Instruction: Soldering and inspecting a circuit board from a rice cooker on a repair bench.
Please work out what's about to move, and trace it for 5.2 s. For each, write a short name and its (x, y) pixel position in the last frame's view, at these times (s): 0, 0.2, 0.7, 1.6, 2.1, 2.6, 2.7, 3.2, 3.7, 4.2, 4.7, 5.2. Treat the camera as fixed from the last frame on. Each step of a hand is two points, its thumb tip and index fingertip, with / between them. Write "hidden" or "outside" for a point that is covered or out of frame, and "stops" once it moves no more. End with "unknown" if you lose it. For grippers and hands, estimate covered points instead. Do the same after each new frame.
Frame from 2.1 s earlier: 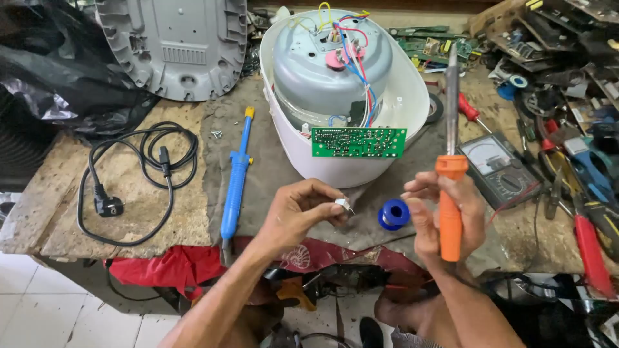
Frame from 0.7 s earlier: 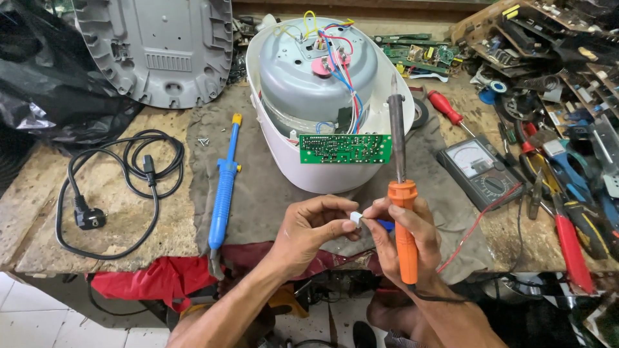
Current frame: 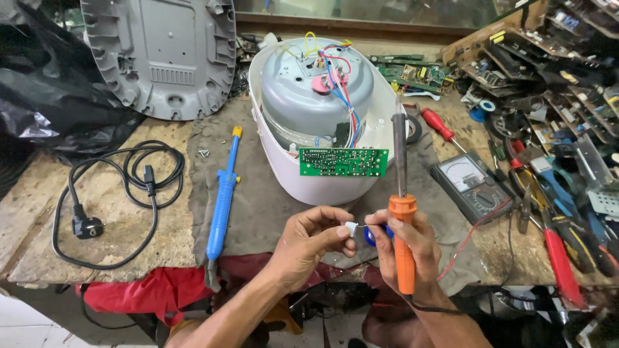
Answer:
orange-handled soldering iron: (402, 204) (432, 181) (414, 137) (415, 144) (416, 144) (415, 144) (415, 143) (416, 143) (451, 188) (437, 210) (430, 214) (424, 213)
small white box capacitor: (351, 228) (333, 205) (350, 187) (356, 182) (357, 180) (356, 181) (357, 181) (357, 182) (371, 216) (379, 233) (375, 234) (372, 236)
left hand: (348, 230)/(352, 221) (331, 211)/(332, 198) (349, 191)/(343, 185) (358, 185)/(350, 182) (360, 184)/(351, 181) (358, 184)/(350, 181) (359, 185)/(350, 183) (358, 187)/(349, 183) (368, 222)/(370, 206) (379, 239)/(370, 217) (366, 238)/(360, 219) (362, 236)/(357, 220)
right hand: (377, 228)/(391, 224) (397, 208)/(423, 194) (383, 169)/(403, 145) (384, 173)/(404, 153) (384, 174)/(404, 154) (384, 174)/(404, 155) (384, 174)/(404, 155) (385, 173)/(405, 154) (402, 220)/(438, 198) (393, 241)/(428, 222) (386, 242)/(420, 224) (382, 243)/(412, 220)

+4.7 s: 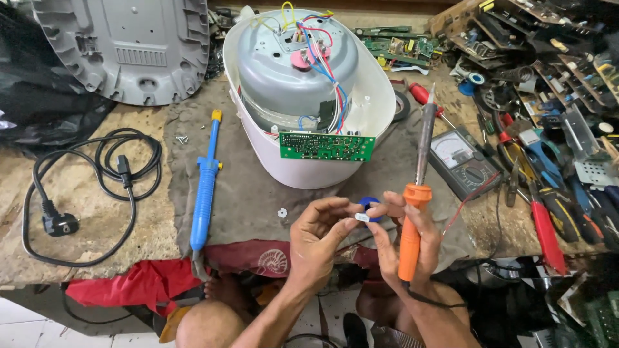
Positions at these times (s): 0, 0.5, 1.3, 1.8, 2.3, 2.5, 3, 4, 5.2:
orange-handled soldering iron: (418, 194) (412, 194) (413, 191) (412, 192) (411, 190) (411, 190) (410, 189) (418, 181) (396, 99)
small white box capacitor: (362, 217) (360, 219) (359, 219) (359, 219) (360, 218) (360, 218) (360, 218) (333, 210) hidden
left hand: (354, 221)/(346, 202) (349, 219)/(344, 203) (352, 218)/(344, 202) (354, 217)/(345, 202) (355, 218)/(345, 201) (355, 218)/(346, 202) (356, 218)/(346, 201) (331, 210)/(327, 198) (312, 158)/(293, 110)
right hand: (374, 224)/(408, 206) (370, 226)/(400, 202) (370, 222)/(405, 200) (371, 222)/(404, 198) (371, 221)/(404, 196) (371, 222)/(405, 196) (370, 220)/(404, 196) (376, 213)/(412, 186) (360, 144)/(388, 107)

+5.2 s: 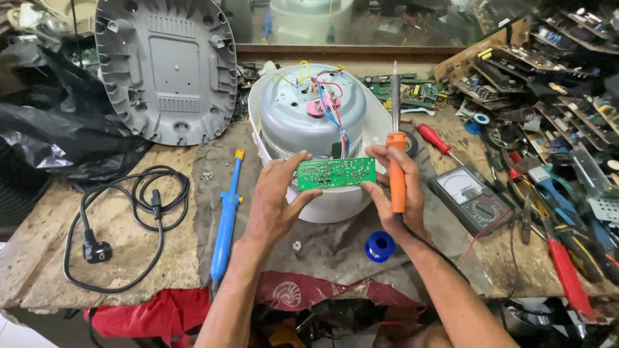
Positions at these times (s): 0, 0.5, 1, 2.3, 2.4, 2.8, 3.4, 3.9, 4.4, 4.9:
left hand: (322, 193)/(306, 150) (326, 194)/(305, 148) (339, 176)/(323, 148) (349, 186)/(329, 158) (344, 193)/(328, 153) (336, 188)/(322, 152) (333, 185)/(323, 152) (334, 186)/(321, 151) stops

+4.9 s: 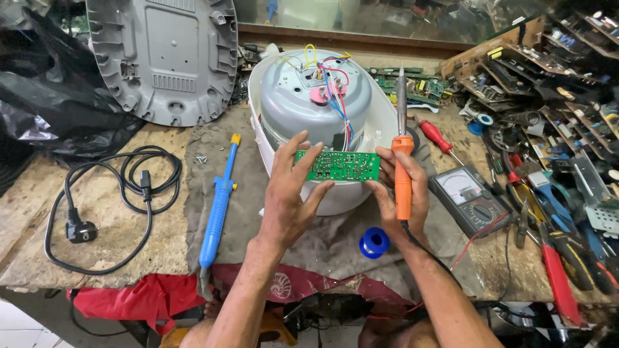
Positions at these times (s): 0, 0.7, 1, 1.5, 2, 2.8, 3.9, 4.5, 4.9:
orange-handled soldering iron: (402, 144) (405, 155) (396, 165) (424, 177) (416, 178) (419, 177) (419, 178) (426, 146) (403, 141)
green rice cooker circuit board: (338, 165) (343, 180) (335, 186) (342, 194) (339, 192) (340, 191) (340, 190) (344, 179) (335, 168)
left hand: (332, 181)/(320, 146) (301, 179)/(281, 170) (301, 172)/(300, 170) (308, 201)/(304, 172) (307, 204)/(301, 169) (306, 205)/(300, 169) (307, 205)/(301, 169) (308, 181)/(305, 191) (303, 170)/(299, 183)
right hand: (371, 181)/(400, 153) (378, 184)/(402, 164) (371, 192)/(388, 176) (373, 211)/(415, 191) (369, 210)/(410, 186) (372, 208)/(416, 185) (371, 208)/(411, 187) (380, 172)/(423, 153) (358, 183)/(395, 150)

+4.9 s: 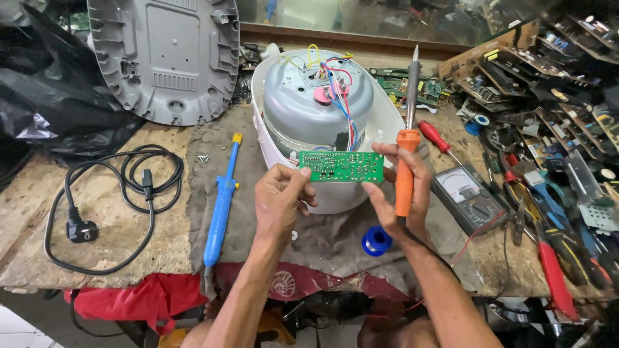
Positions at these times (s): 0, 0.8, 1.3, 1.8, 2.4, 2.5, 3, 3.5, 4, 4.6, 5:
orange-handled soldering iron: (408, 139) (406, 142) (407, 144) (409, 146) (447, 165) (449, 164) (420, 180) stops
left hand: (308, 168)/(304, 181) (341, 174)/(333, 147) (347, 174)/(334, 152) (345, 180)/(335, 154) (352, 187)/(346, 146) (348, 183)/(346, 149) (354, 185)/(345, 150) (344, 183)/(341, 150) (346, 186)/(341, 152) (342, 186)/(342, 153) (339, 188)/(340, 176)
right hand: (363, 181)/(400, 148) (366, 181)/(397, 152) (368, 182)/(398, 155) (369, 186)/(397, 160) (419, 183)/(433, 170) (421, 184)/(437, 171) (388, 218)/(400, 204) (386, 218)/(401, 197) stops

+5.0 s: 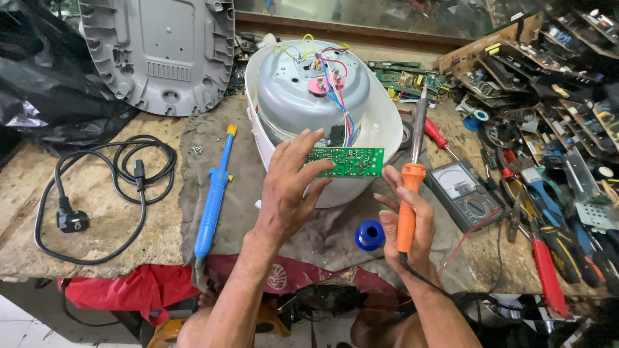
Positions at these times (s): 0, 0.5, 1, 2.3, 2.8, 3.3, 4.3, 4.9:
orange-handled soldering iron: (413, 171) (414, 171) (425, 171) (429, 173) (431, 174) (431, 173) (435, 175) (430, 175)
green rice cooker circuit board: (343, 160) (343, 161) (350, 151) (345, 155) (347, 155) (348, 153) (347, 134) (344, 156)
left hand: (332, 180)/(333, 167) (332, 175)/(330, 170) (335, 169)/(338, 160) (333, 171)/(336, 163) (333, 173)/(337, 160) (331, 171)/(337, 155) (314, 153)/(327, 140) (331, 173)/(334, 154)
right hand: (382, 211)/(398, 189) (382, 210)/(399, 189) (394, 211)/(410, 187) (398, 212)/(416, 188) (400, 212)/(419, 189) (400, 212)/(419, 189) (403, 215)/(422, 192) (398, 214)/(416, 192)

